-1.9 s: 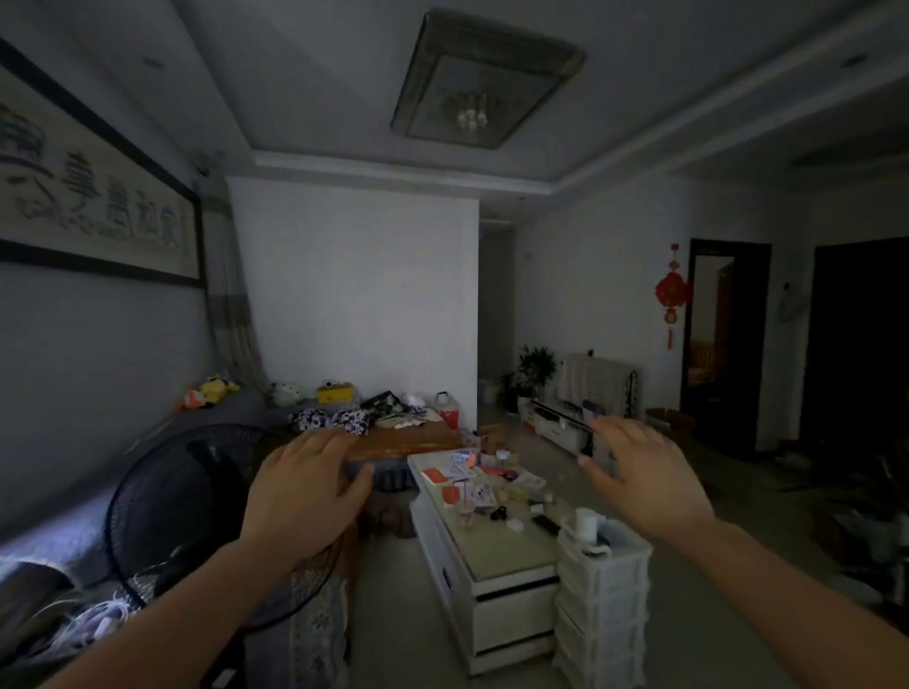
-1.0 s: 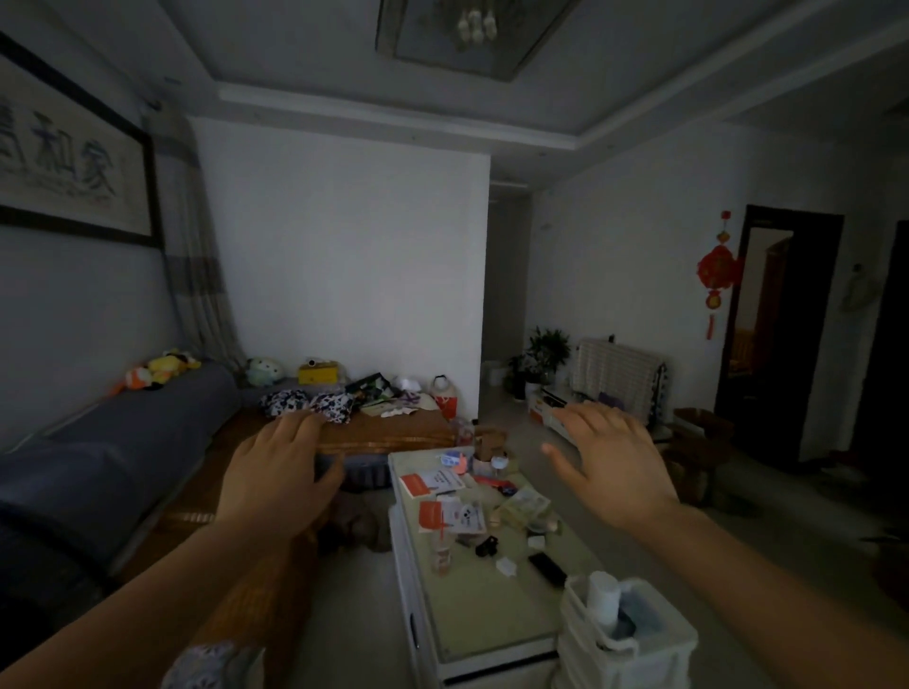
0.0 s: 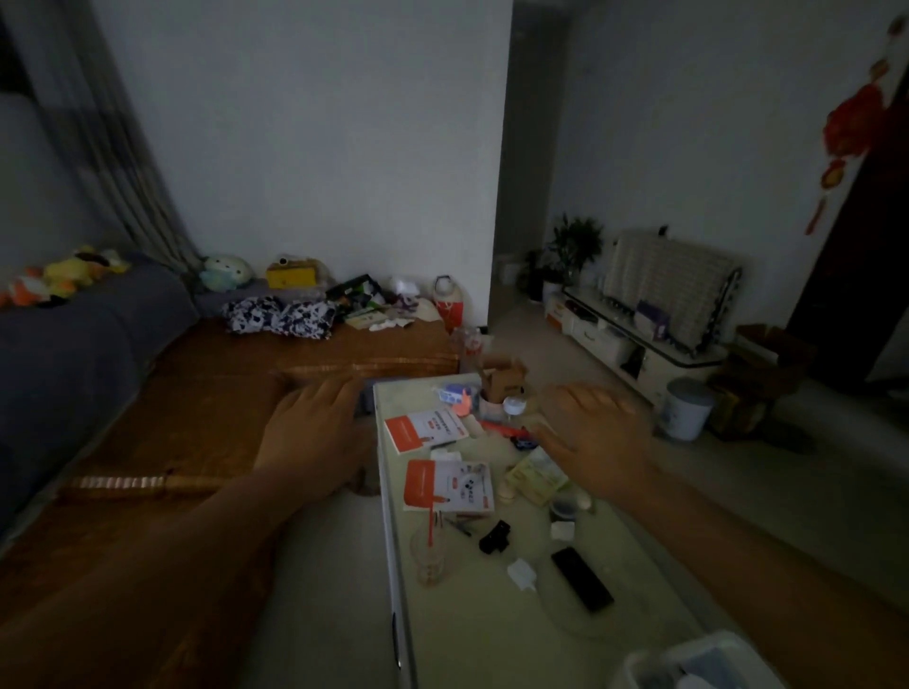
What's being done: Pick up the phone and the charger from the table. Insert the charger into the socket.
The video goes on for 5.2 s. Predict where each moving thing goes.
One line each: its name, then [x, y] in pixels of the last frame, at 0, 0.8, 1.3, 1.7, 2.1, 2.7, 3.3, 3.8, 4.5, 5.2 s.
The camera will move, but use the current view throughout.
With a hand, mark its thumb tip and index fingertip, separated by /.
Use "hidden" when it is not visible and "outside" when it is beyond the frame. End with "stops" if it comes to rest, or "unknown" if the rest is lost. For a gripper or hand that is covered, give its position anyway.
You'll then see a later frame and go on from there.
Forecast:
black smartphone: [582, 578] [582, 578] [582, 578] [573, 570] [573, 573] [562, 567] [514, 488] [388, 469] outside outside
white charger plug: [521, 574] [521, 574] [521, 574] [522, 571] [526, 574] [531, 578] [471, 516] [322, 539] outside outside
white charging cable: hidden [571, 633] [571, 633] [571, 633] [571, 633] [568, 629] [523, 556] [413, 583] outside hidden
left hand: [383, 423]/[368, 376] [508, 500]/[495, 481] [524, 569]/[507, 552] [538, 568]/[503, 560] [549, 573]/[510, 561] [543, 579]/[522, 561] [485, 514]/[463, 488] [336, 532]/[289, 521] outside outside
right hand: [537, 426]/[545, 400] [573, 514]/[583, 500] [569, 570]/[583, 554] [567, 580]/[588, 556] [568, 587]/[587, 561] [559, 582]/[574, 549] [509, 508]/[525, 472] [381, 498]/[390, 453] outside/[9, 647] outside

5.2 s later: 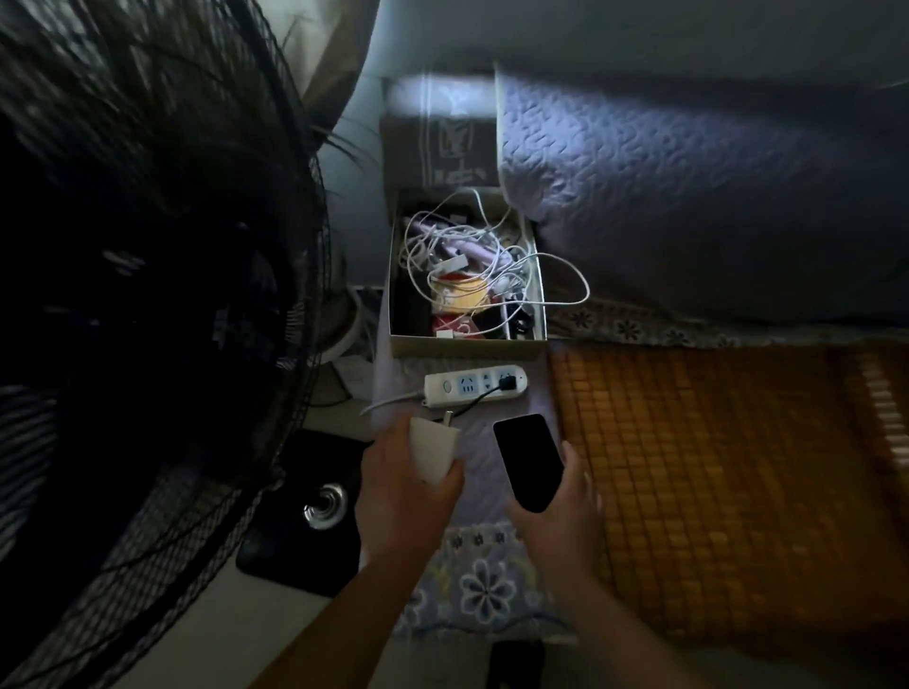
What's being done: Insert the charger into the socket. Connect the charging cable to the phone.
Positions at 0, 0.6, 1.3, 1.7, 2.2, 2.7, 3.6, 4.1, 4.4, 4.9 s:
black smartphone: [530, 463] [512, 457] [516, 469] stops
white charger plug: [433, 448] [448, 426] [482, 410] [515, 310] [487, 363] [472, 376] [459, 384] [478, 357] stops
white charging cable: hidden hidden [448, 591] [498, 423] [462, 402] [471, 436] [471, 438] [457, 339] [515, 245] [467, 255]
left hand: [465, 454]/[421, 417] [469, 439]/[430, 415] [499, 451]/[457, 413] [486, 479]/[494, 498] [436, 414]/[441, 423] [456, 445]/[460, 461] [444, 442]/[448, 454] [447, 345]/[454, 350] [432, 392]/[450, 406] [481, 261]/[507, 279]
right hand: [508, 495]/[565, 440] [489, 486]/[537, 449] [487, 416]/[482, 402] [499, 325]/[528, 303] [496, 390]/[487, 350] [484, 396]/[469, 367] [463, 401]/[459, 376] [470, 342]/[466, 357] [561, 271]/[546, 278] [461, 394]/[451, 384]

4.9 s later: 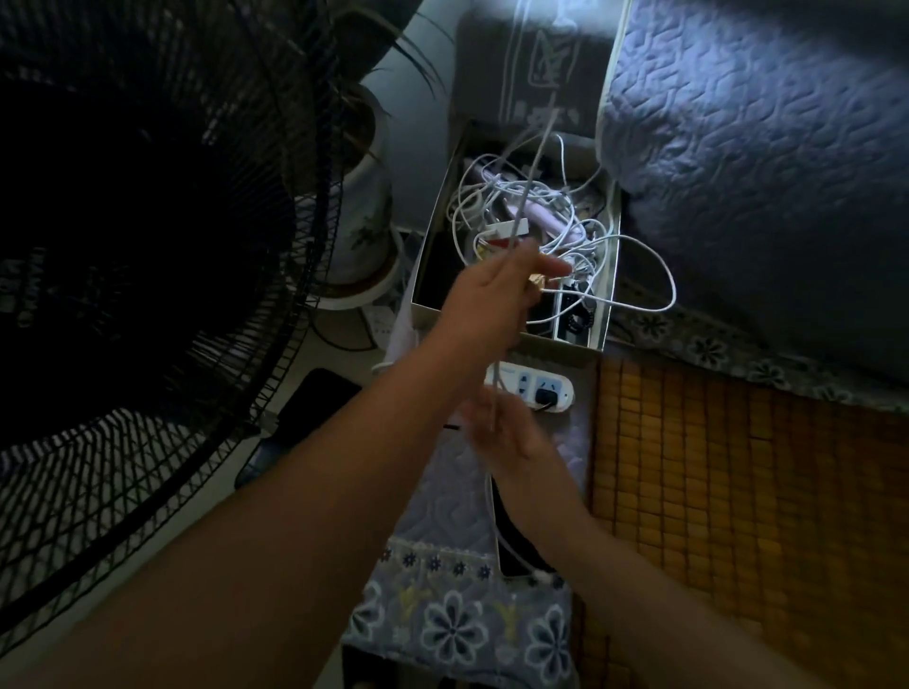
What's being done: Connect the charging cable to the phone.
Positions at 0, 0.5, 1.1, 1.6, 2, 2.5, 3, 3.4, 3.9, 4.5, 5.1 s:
black smartphone: [514, 533] [514, 533] [514, 533] [514, 533] [532, 497] [548, 464] [499, 330] [502, 347] [531, 355] [529, 357] [519, 364]
white charging cable: [518, 227] [525, 247] [494, 316] [523, 266] [520, 271] [515, 278] [558, 335] [558, 344] [452, 302] [449, 296] [443, 302]
left hand: [534, 241]/[567, 274] [526, 380]/[557, 427] [490, 334]/[515, 345] [525, 474]/[514, 488] [543, 503]/[481, 491] [551, 453]/[550, 433] [510, 319]/[511, 307] [509, 333]/[517, 321] [542, 354]/[546, 337] [477, 305]/[533, 319] [467, 323]/[525, 333]
right hand: [466, 416]/[459, 395] [548, 251]/[512, 249] [497, 424]/[480, 386] [555, 408]/[557, 432] [579, 415]/[566, 439] [640, 405]/[618, 383] [524, 461]/[502, 489] [536, 456]/[518, 483] [542, 465]/[510, 481] [514, 478]/[489, 499] [504, 485]/[481, 500]

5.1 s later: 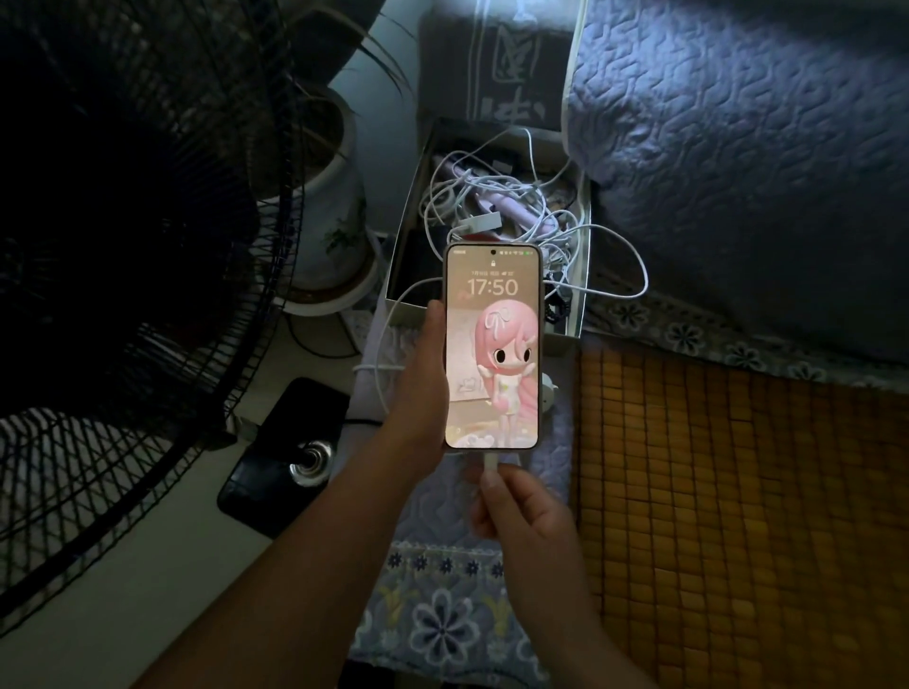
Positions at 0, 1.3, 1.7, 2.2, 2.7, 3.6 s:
black smartphone: [493, 347] [519, 355] [516, 355] [508, 356] [482, 423] [464, 511]
white charging cable: [412, 287] [427, 284] [425, 284] [420, 284] [467, 283] [479, 289]
left hand: [439, 309]/[499, 318] [465, 312]/[521, 333] [465, 313]/[521, 329] [451, 310]/[515, 322] [392, 411]/[436, 416] [398, 516]/[421, 516]
right hand: [483, 470]/[459, 486] [508, 478]/[482, 488] [509, 474]/[484, 489] [507, 474]/[489, 497] [587, 458]/[578, 449] [545, 515]/[559, 520]

